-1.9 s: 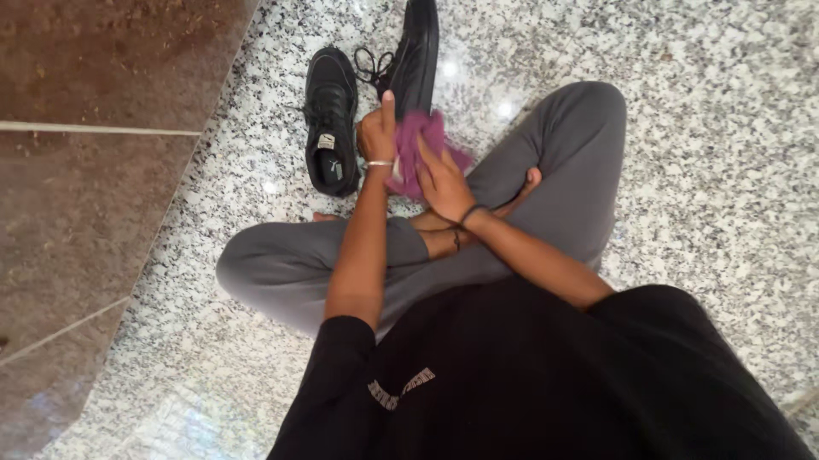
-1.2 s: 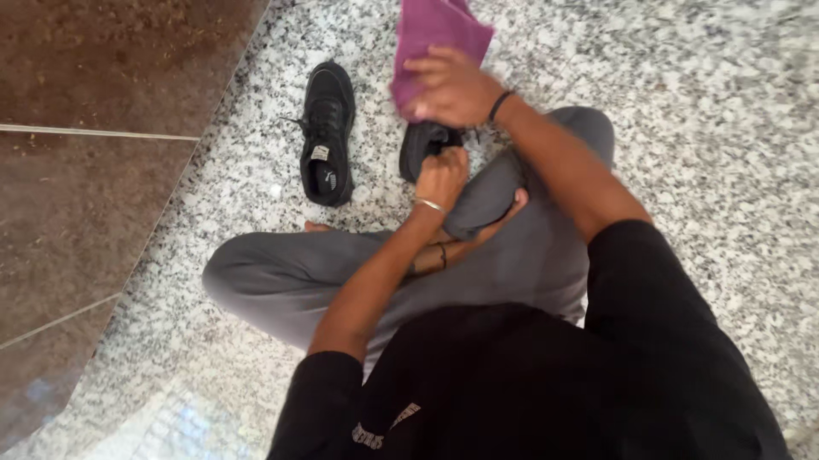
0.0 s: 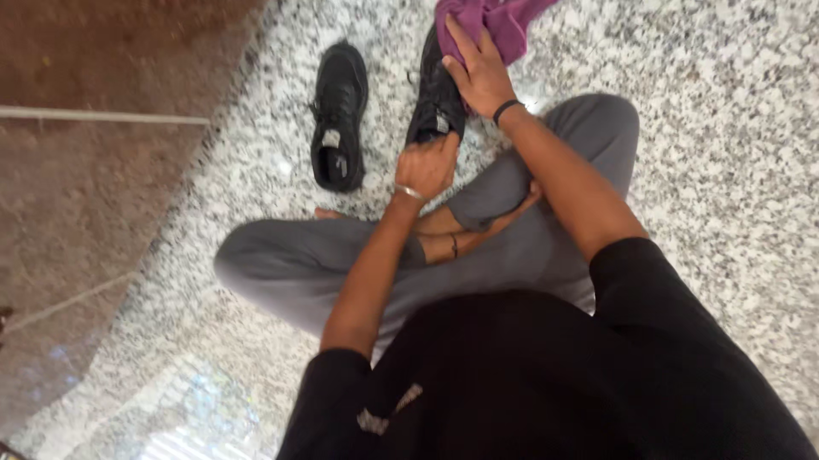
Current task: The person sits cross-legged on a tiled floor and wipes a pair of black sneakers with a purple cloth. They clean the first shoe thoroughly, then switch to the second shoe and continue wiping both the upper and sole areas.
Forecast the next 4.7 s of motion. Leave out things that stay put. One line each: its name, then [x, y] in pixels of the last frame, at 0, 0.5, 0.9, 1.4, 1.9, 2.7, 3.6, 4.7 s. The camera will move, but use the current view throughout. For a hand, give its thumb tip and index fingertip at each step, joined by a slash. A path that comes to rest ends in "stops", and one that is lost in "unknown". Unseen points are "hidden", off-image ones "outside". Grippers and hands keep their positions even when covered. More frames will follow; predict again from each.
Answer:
purple cloth: [493, 26] [524, 125] [520, 120] [504, 127] [349, 110] [352, 96] [374, 117] [327, 111]
black sneaker: [439, 89] [436, 118] [327, 140] stops
black sneaker: [339, 116] [339, 116] [344, 113] [337, 111] [369, 164] [392, 160] [383, 127] [348, 97]
left hand: [456, 152]/[449, 150] [453, 142]/[448, 125] [322, 157]/[326, 145] [335, 135]/[341, 126] [299, 182]/[355, 161] [285, 188]/[350, 181] [322, 204]/[396, 173] [395, 140]/[378, 128]
right hand: [453, 68]/[452, 31] [575, 114]/[549, 89] [576, 108]/[542, 78] [548, 117]/[535, 85] [354, 136]/[335, 101] [361, 130]/[338, 93] [405, 104]/[411, 68] [298, 144]/[291, 133]

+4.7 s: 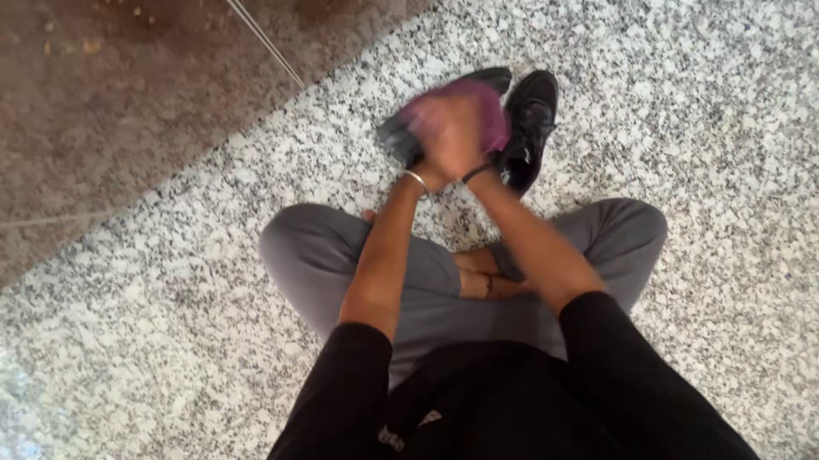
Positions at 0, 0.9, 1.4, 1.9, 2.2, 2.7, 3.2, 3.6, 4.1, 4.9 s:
purple cloth: [468, 112] [460, 56] [394, 96] [389, 90] [504, 68] [500, 131] [477, 143] [461, 151] [443, 111] [420, 60]
black sneaker: [429, 115] [420, 126] [451, 98] [447, 102] [426, 122] [454, 103] [417, 131] [417, 107] [439, 159] [442, 136]
left hand: [465, 167]/[446, 152] [462, 180]/[441, 166] [455, 184]/[441, 162] [467, 184]/[457, 159] [472, 188]/[446, 168] [420, 119]/[450, 130] [391, 109]/[412, 112] [403, 114]/[420, 124] [432, 126]/[445, 132] [427, 128]/[433, 138]
right hand: [424, 126]/[422, 115] [461, 120]/[438, 88] [416, 138]/[388, 147] [381, 158]/[362, 160] [493, 106]/[480, 86] [522, 117]/[533, 90] unknown

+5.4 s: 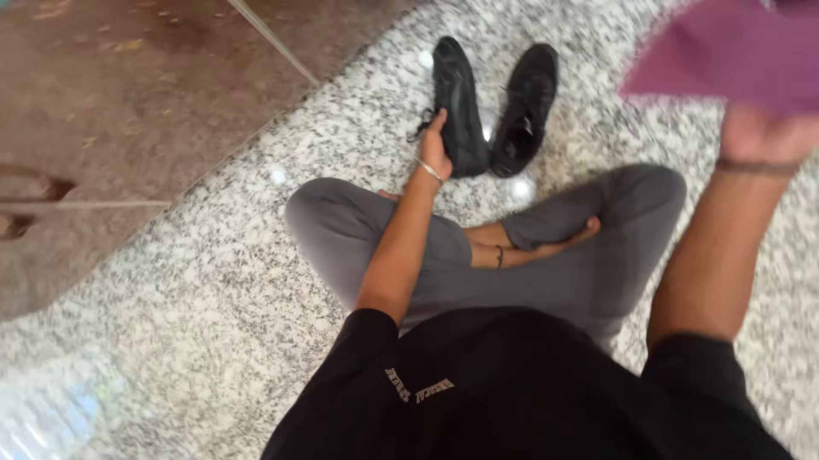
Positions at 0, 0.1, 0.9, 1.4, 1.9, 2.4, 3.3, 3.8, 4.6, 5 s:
purple cloth: [732, 54] [715, 135] [501, 72] [531, 195] [593, 134] [579, 95] [601, 170] [590, 154] [518, 91] [561, 76]
black sneaker: [525, 109] [525, 109] [525, 109] [525, 109] [546, 116] [538, 141] [551, 139] [545, 134] [524, 170] [538, 155]
black sneaker: [458, 109] [460, 105] [474, 161] [463, 95] [464, 102] [464, 102] [507, 105] [503, 109] [486, 128] [507, 112]
left hand: [444, 106]/[463, 107] [439, 100]/[459, 102] [461, 117]/[463, 131] [479, 108]/[462, 107] [550, 161]/[532, 129] [524, 174]/[518, 131] [533, 158]/[490, 125] [514, 163]/[496, 130] [505, 158]/[501, 139] [509, 157]/[506, 137]
right hand: outside [652, 18]/[623, 18] [473, 79]/[476, 75] [528, 218]/[539, 203] [592, 134]/[597, 123] [542, 77]/[547, 64] [595, 164]/[577, 168] [568, 167]/[559, 165] [495, 102]/[485, 77] [571, 110]/[575, 95]

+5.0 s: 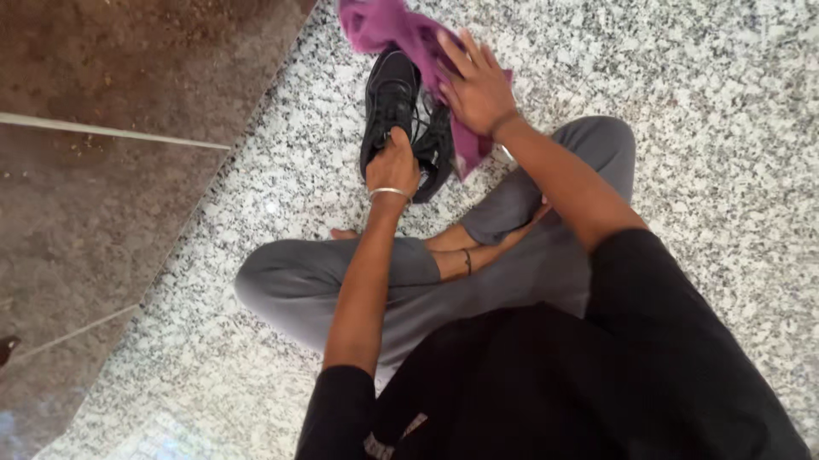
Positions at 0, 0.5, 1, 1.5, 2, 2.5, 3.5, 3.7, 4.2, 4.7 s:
purple cloth: [422, 54] [537, 103] [493, 67] [488, 180] [290, 202] [342, 160] [390, 169] [372, 121] [394, 161] [358, 108]
black sneaker: [435, 141] [452, 118] [446, 123] [452, 134] stops
black sneaker: [389, 109] [402, 107] [402, 103] [401, 111] [394, 136] [402, 118] [404, 128] [416, 133] [419, 128] [423, 154]
left hand: [410, 152]/[398, 134] [422, 147]/[400, 129] [425, 148]/[411, 134] [429, 149]/[405, 141] [307, 175]/[280, 176] [361, 147]/[343, 144] [431, 190]/[424, 181] [402, 125]/[391, 115] [436, 186]/[435, 179] [405, 92]/[397, 80]
right hand: [447, 84]/[446, 66] [538, 135]/[529, 107] [452, 60]/[472, 33] [486, 202]/[479, 189] [325, 311]/[317, 285] [379, 176]/[396, 159] [425, 158]/[440, 171] [425, 151]/[442, 166] [446, 142]/[452, 157] [438, 146]/[453, 161]

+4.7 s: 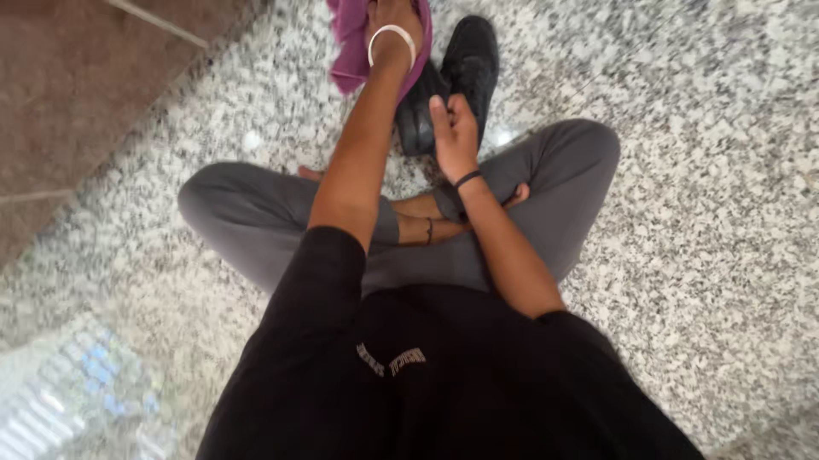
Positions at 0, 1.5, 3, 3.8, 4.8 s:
purple cloth: [365, 45] [348, 96] [370, 78] [352, 39] [371, 48]
black sneaker: [420, 109] [397, 117] [397, 125] [374, 105] [378, 121]
left hand: [418, 42]/[412, 28] [377, 78]/[367, 75] [378, 75]/[358, 45] [396, 144]/[337, 84] [391, 147]/[356, 115]
right hand: [437, 104]/[448, 125] [395, 154]/[392, 151] [384, 163]/[389, 155] [369, 51]/[357, 25] [373, 79]/[382, 49]

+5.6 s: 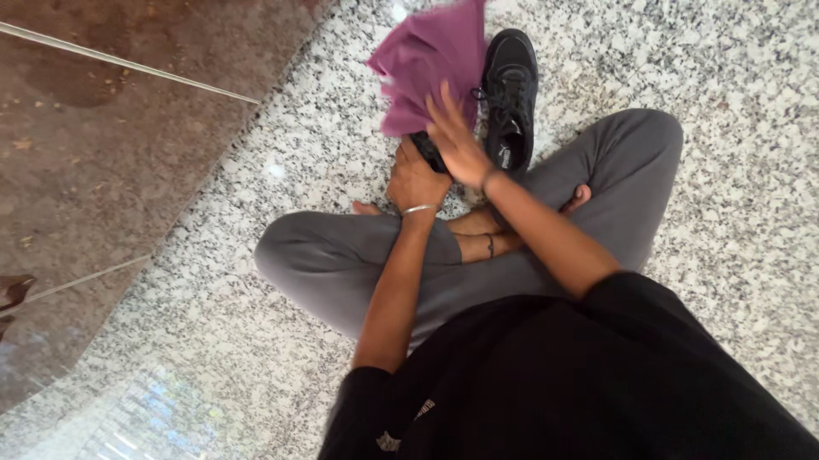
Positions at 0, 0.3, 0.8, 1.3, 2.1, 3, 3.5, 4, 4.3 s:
purple cloth: [429, 66] [425, 60] [423, 94] [424, 94] [410, 85] [414, 107] [526, 180] [519, 222] [541, 284]
black sneaker: [429, 147] [429, 138] [429, 150] [429, 154] [421, 150] [433, 167] [441, 180] stops
left hand: [448, 161]/[413, 143] [448, 169]/[406, 141] [450, 165]/[403, 138] [458, 173]/[410, 134] [432, 157]/[416, 138] [400, 126]/[384, 125] [438, 155]/[424, 151] [574, 291]/[576, 284] [569, 310]/[586, 313]
right hand: [429, 127]/[425, 97] [404, 85]/[402, 63] [412, 112]/[407, 80] [409, 110]/[412, 71] [390, 77]/[397, 28] [406, 102]/[421, 60] [538, 204]/[561, 162] [586, 305]/[577, 227] [578, 328]/[556, 287]

